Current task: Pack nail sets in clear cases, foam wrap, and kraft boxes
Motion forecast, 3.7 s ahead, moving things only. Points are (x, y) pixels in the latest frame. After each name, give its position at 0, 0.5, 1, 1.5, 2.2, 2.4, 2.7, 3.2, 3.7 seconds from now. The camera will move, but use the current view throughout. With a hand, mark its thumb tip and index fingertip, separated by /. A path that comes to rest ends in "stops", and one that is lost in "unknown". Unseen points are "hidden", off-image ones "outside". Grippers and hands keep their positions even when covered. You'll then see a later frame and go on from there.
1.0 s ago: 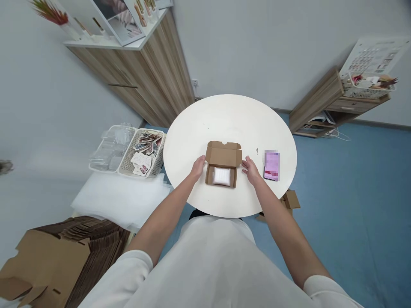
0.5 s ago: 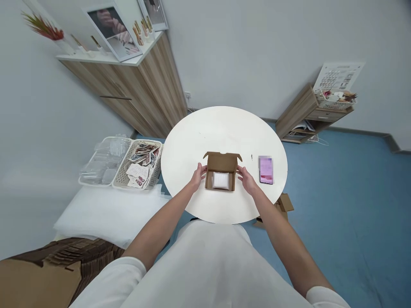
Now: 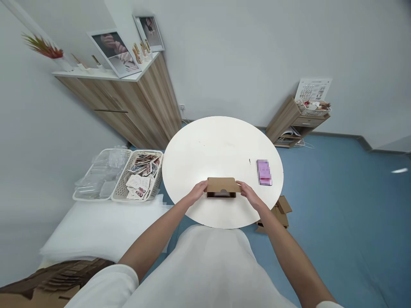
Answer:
left hand: (207, 182)/(211, 182) (208, 195)/(207, 187) (208, 202)/(206, 190) (208, 200)/(206, 186) (206, 186)/(208, 178) (205, 185)/(208, 177) (206, 186)/(208, 177) (204, 186)/(204, 180) (207, 193)/(208, 185)
right hand: (243, 184)/(236, 182) (230, 202)/(233, 191) (231, 205)/(234, 194) (235, 198)/(237, 188) (236, 183)/(233, 182) (235, 184)/(232, 183) (235, 184)/(233, 183) (234, 190)/(235, 186) (235, 194)/(236, 186)

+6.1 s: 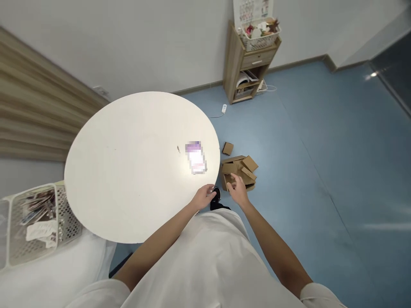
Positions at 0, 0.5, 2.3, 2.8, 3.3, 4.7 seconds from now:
white card of red press-on nails: hidden hidden hidden (32, 238) (31, 236) (112, 218)
left hand: (215, 194)/(214, 187) (192, 200)/(193, 194) (25, 271)/(28, 264) unknown
right hand: (228, 184)/(230, 174) (193, 173)/(195, 163) (52, 247)/(50, 235) (40, 239)/(37, 231) (43, 233)/(39, 226) (121, 218)/(119, 213)

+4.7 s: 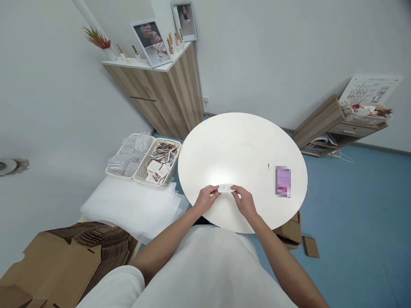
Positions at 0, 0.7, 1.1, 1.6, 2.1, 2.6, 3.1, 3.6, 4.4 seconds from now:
white card of red press-on nails: (225, 188) (227, 192) (221, 188) (207, 186) (194, 183) (193, 185) (191, 180) (188, 174) (188, 172)
left hand: (219, 193)/(221, 188) (221, 193)/(222, 195) (213, 186)/(215, 184) (200, 189)/(202, 183) (190, 188)/(190, 180) (190, 190)/(190, 182) (186, 186)/(187, 177) (184, 180)/(184, 172) (184, 189)/(183, 180)
right hand: (234, 193)/(230, 188) (236, 190)/(236, 196) (229, 196)/(232, 187) (210, 198)/(215, 182) (199, 189)/(200, 176) (198, 193)/(201, 180) (192, 189)/(197, 178) (189, 183)/(195, 173) (191, 192)/(196, 182)

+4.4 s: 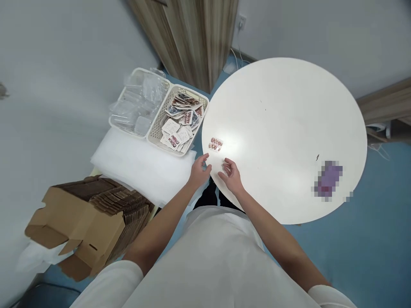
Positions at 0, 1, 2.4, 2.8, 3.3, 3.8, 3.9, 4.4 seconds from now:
clear hinged plastic case: hidden hidden (135, 122) (144, 149) (198, 203) (270, 209) (276, 206) (302, 203)
left hand: (210, 166)/(209, 154) (155, 193)/(154, 180) (134, 134)/(127, 126) (131, 152)/(125, 143) (187, 204)/(183, 185) (260, 210)/(256, 196) (269, 207)/(264, 194) (288, 199)/(281, 186)
right hand: (220, 173)/(225, 160) (180, 186)/(183, 177) (141, 120)/(142, 115) (152, 149)/(160, 145) (206, 217)/(212, 206) (279, 223)/(280, 215) (287, 219)/(286, 212) (306, 215)/(298, 201)

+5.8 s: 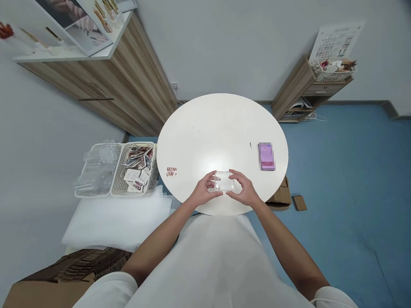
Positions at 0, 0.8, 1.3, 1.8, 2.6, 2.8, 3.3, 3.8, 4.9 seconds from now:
clear hinged plastic case: (223, 181) (224, 181) (221, 177) (222, 179) (222, 177) (221, 172) (222, 170) stops
left hand: (221, 194)/(217, 171) (219, 191)/(216, 178) (217, 190)/(214, 179) (218, 190)/(216, 181) (216, 194)/(214, 184) (217, 189)/(213, 179) (218, 189)/(213, 178) (203, 191)/(203, 183) (169, 179)/(171, 167)
right hand: (229, 193)/(229, 179) (233, 173)/(229, 174) (232, 178)/(230, 173) (225, 189)/(228, 180) (228, 192)/(228, 185) (228, 186)/(229, 180) (228, 185)/(229, 178) (231, 185)/(233, 180) (178, 179)/(180, 168)

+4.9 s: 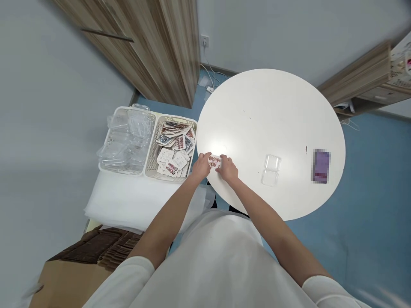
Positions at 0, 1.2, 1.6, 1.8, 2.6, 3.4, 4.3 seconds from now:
white card of red press-on nails: (215, 162) (271, 188) (274, 178) (271, 178) (274, 179) (269, 193) (268, 203)
clear hinged plastic case: (271, 170) (271, 170) (271, 170) (271, 170) (272, 171) (267, 185) (267, 197)
left hand: (210, 168)/(212, 155) (261, 193)/(267, 177) (265, 185)/(268, 171) (263, 184)/(267, 170) (265, 181)/(265, 175) (262, 191)/(258, 183) (257, 199)/(257, 191)
right hand: (218, 169)/(221, 157) (268, 195)/(274, 179) (271, 186)/(275, 173) (270, 185)/(273, 172) (276, 187)/(273, 172) (283, 187)/(276, 180) (283, 200)/(278, 189)

